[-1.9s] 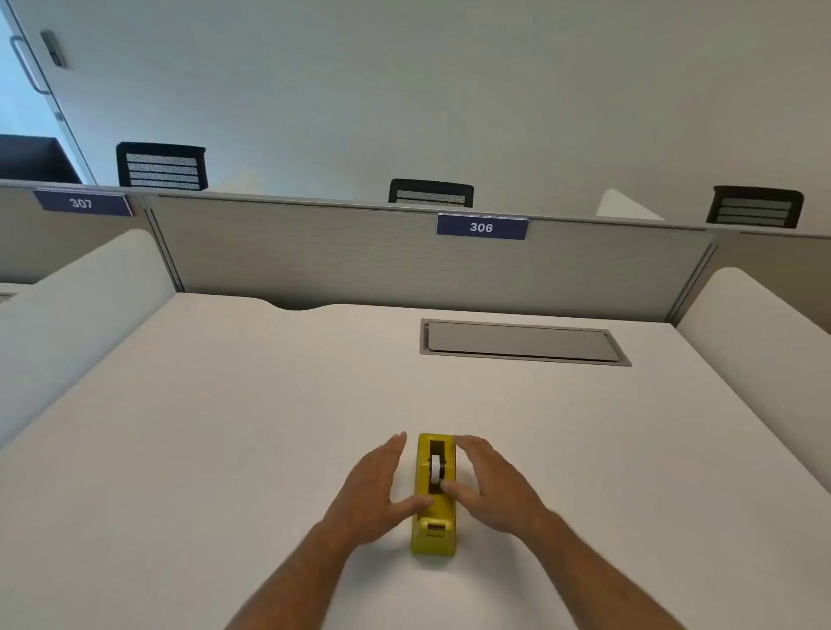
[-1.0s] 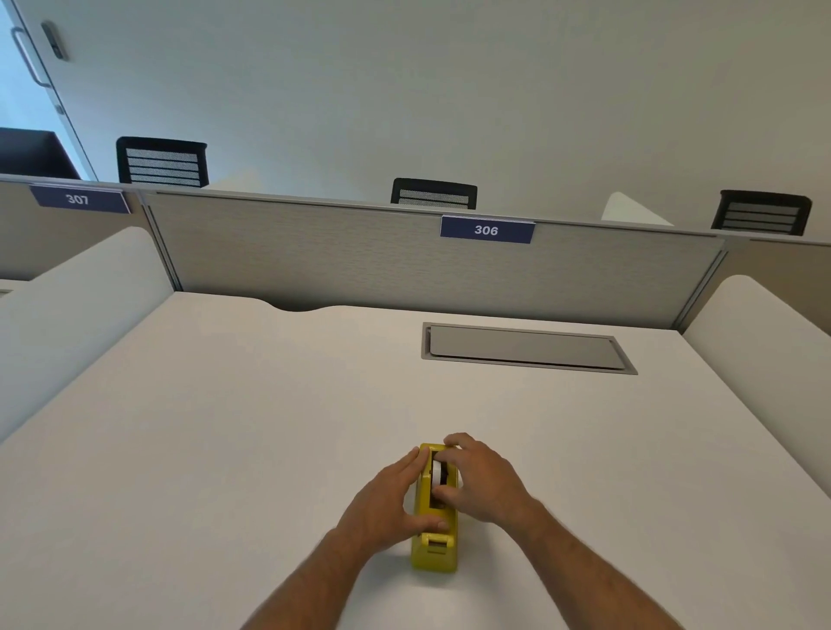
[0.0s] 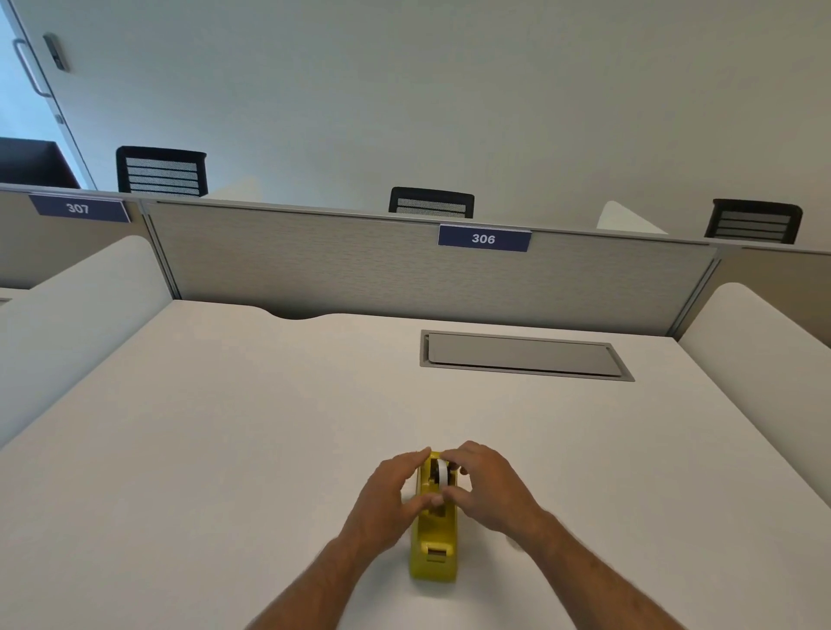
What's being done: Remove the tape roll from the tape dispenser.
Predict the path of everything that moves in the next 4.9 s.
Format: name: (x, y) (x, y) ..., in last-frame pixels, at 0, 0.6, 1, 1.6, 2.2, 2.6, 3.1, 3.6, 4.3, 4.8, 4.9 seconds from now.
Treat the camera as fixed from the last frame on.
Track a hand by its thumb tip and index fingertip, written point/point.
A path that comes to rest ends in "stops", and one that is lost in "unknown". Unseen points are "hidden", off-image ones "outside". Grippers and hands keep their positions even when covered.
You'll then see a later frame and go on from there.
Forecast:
white empty tape roll: (443, 473) (441, 463) (443, 458) (442, 452) (444, 445) (445, 451) (448, 453) (449, 459) (483, 454) (506, 490) (505, 494)
black tape spindle: (441, 473) (447, 464) (449, 458) (446, 447) (443, 449) (445, 454) (447, 455) (447, 460) (429, 459) (435, 460) (435, 461)
left hand: (441, 494)/(429, 447) (446, 474)/(456, 451) (439, 464)/(435, 443) (430, 447)/(434, 436) (441, 453)/(441, 435) (438, 454)/(442, 436) (439, 453)/(449, 436) (434, 463)/(449, 440) (438, 477)/(425, 457) (444, 476)/(434, 455) (444, 476)/(434, 455)
right hand: (438, 484)/(435, 453) (439, 474)/(440, 446) (436, 473)/(441, 442) (439, 460)/(443, 430) (453, 449)/(442, 432) (445, 457)/(440, 435) (449, 455)/(435, 439) (454, 454)/(442, 438) (487, 449)/(479, 434) (510, 487)/(510, 482) (508, 492)/(510, 486)

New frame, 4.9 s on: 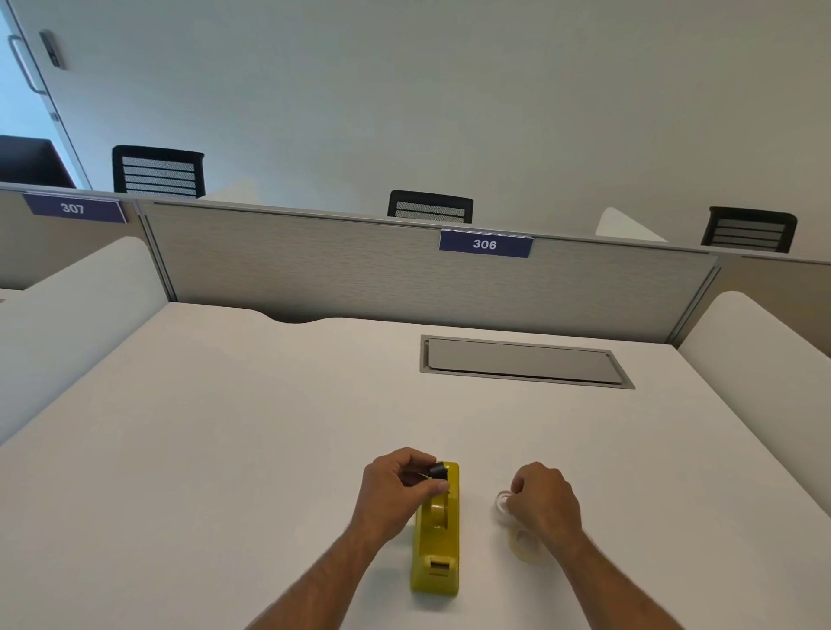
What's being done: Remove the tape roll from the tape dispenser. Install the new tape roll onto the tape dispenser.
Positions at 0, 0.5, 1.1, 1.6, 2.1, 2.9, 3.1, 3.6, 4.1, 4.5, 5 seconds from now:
black tape spindle: (438, 472) (436, 475) (438, 475) (450, 473) (459, 473) (456, 479) (456, 480) (455, 482) (459, 479) (451, 471) (440, 480)
clear yellowish tape roll: (525, 543) (525, 543) (520, 537) (477, 483) (467, 473) (457, 478) (456, 478) (456, 481) (461, 478) (454, 473) (442, 480)
left hand: (447, 487)/(437, 466) (444, 492)/(437, 468) (446, 492)/(438, 467) (454, 485)/(453, 461) (464, 485)/(461, 459) (467, 491)/(450, 455) (466, 488)/(461, 463) (462, 490)/(459, 475) (461, 483)/(445, 467) (450, 478)/(449, 461) (435, 483)/(442, 468)
right hand: (510, 502)/(513, 496) (516, 503)/(516, 504) (504, 546)/(516, 514) (475, 498)/(472, 472) (469, 481)/(461, 455) (465, 476)/(450, 466) (464, 474)/(449, 467) (461, 477)/(447, 472) (464, 476)/(452, 468) (466, 470)/(447, 460) (447, 492)/(439, 472)

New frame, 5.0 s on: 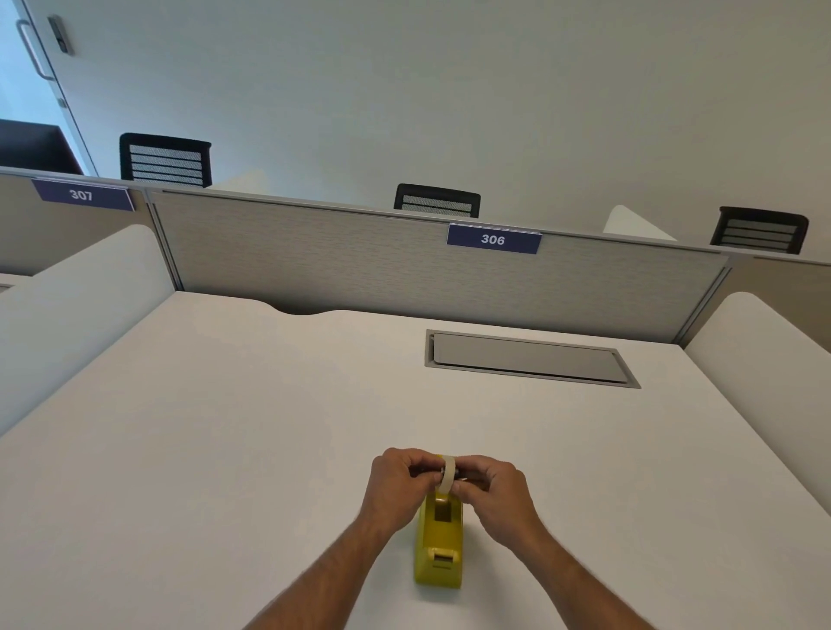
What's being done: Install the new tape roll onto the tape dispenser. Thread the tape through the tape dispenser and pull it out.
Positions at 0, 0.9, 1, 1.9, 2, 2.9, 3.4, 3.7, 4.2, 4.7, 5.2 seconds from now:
clear yellowish tape roll: (448, 474) (449, 477) (449, 477) (443, 485) (443, 485) (443, 489) stops
left hand: (440, 476)/(447, 462) (441, 485)/(449, 461) (441, 488)/(450, 463) (435, 487)/(435, 444) (435, 488)/(435, 445) (457, 531)/(437, 450) (454, 517)/(440, 459) (445, 508)/(441, 465) (446, 517)/(444, 473) stops
right hand: (452, 486)/(444, 466) (456, 492)/(451, 469) (454, 492)/(449, 469) (449, 497)/(444, 473) (449, 496)/(443, 473) (438, 502)/(437, 463) (445, 504)/(438, 478) (444, 501)/(437, 467) (446, 486)/(438, 478) (442, 497)/(437, 475) (443, 487)/(436, 477)

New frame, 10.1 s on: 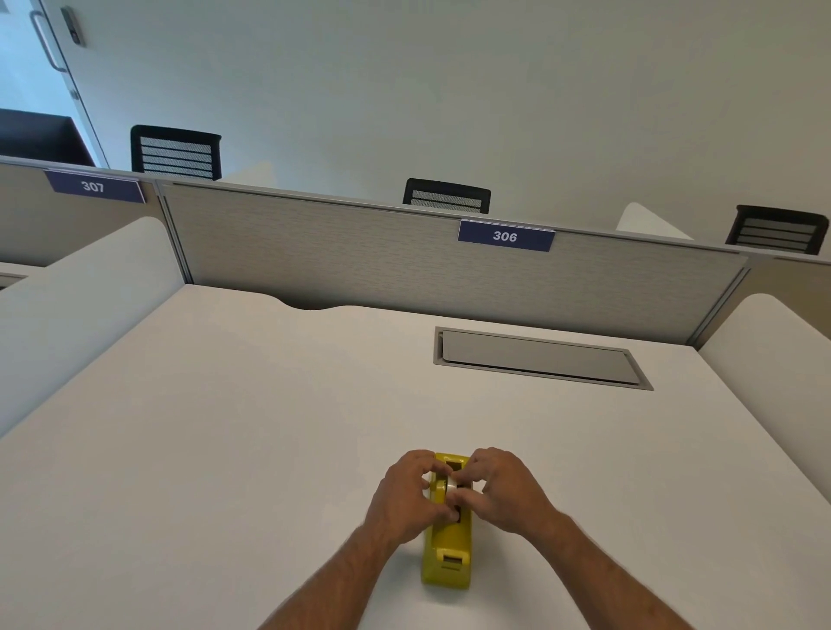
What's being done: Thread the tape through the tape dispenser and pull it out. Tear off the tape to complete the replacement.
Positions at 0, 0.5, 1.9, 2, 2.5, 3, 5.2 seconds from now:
left hand: (464, 519)/(452, 473) (464, 519)/(453, 476) (464, 532)/(457, 459) (461, 539)/(452, 455) (450, 540)/(449, 448) (450, 540)/(448, 449) (434, 425)/(432, 379)
right hand: (446, 488)/(445, 479) (452, 485)/(454, 483) (459, 457)/(460, 464) (457, 463)/(459, 470) (450, 500)/(454, 507) (452, 529)/(453, 531) unknown

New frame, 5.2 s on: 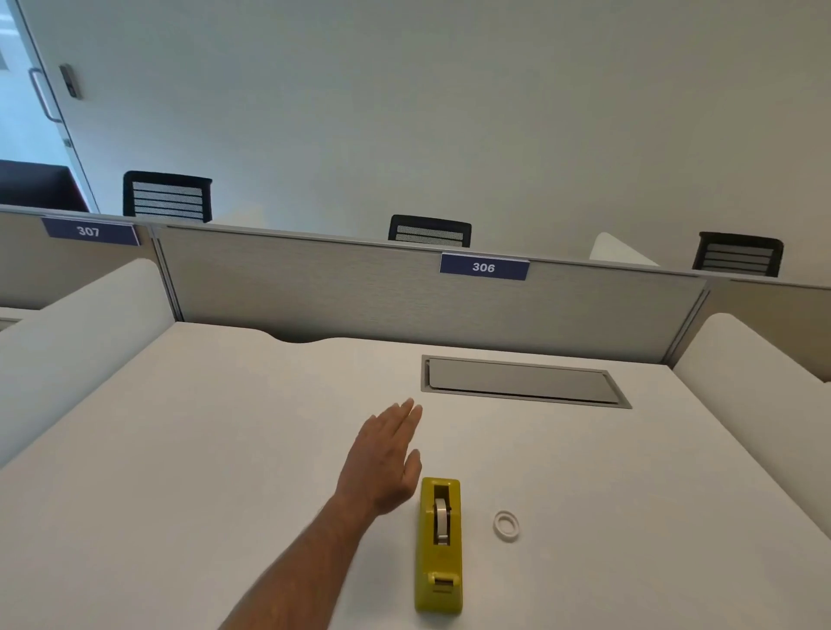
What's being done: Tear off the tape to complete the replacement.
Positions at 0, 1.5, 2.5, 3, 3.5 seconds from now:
left hand: (421, 448)/(418, 404) (434, 536)/(429, 473) stops

